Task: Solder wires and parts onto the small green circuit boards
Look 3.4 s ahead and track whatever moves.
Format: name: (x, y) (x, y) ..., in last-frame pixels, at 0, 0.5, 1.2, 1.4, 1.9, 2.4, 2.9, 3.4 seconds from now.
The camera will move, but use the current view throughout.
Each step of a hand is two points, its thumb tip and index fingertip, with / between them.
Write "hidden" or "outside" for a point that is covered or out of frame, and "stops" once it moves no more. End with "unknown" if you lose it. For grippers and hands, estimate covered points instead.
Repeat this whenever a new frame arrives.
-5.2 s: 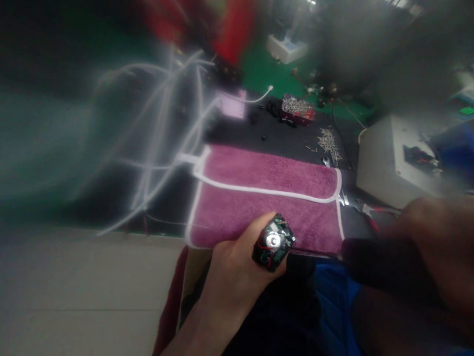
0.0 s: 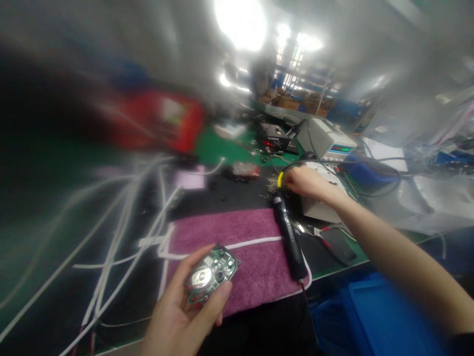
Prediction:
green circuit board with round motor in black housing: (211, 275) (215, 275) (220, 276) (222, 278) (225, 279) stops
right hand: (286, 188)/(290, 182) (286, 190)/(289, 183) (279, 206)/(281, 206) (253, 272)/(251, 277) (237, 283)/(233, 284) (239, 284)/(236, 289) (244, 292)/(234, 288) (256, 281)/(245, 270)

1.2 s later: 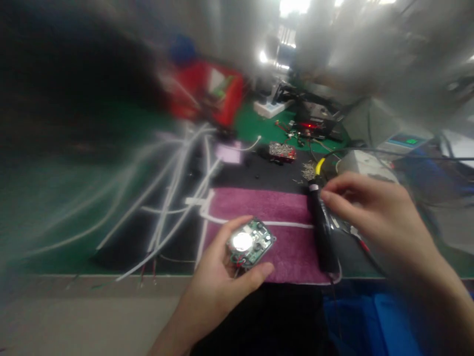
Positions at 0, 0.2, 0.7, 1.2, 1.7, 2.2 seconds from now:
left hand: (269, 260)/(249, 222) (270, 268)/(253, 222) (268, 270)/(257, 224) (267, 269)/(257, 225) (265, 271)/(257, 225) (270, 273)/(257, 224)
right hand: (318, 191)/(320, 191) (288, 249)/(285, 253) (268, 255)/(264, 255) (270, 256)/(267, 260) (273, 265)/(264, 258) (286, 259)/(277, 245)

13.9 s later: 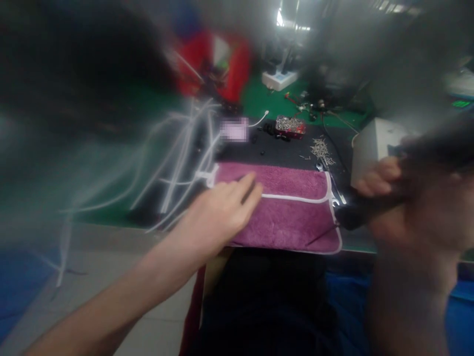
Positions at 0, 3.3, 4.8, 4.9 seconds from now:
left hand: (236, 204)/(260, 189) (266, 262)/(243, 217) (266, 269)/(248, 222) (266, 269)/(249, 223)

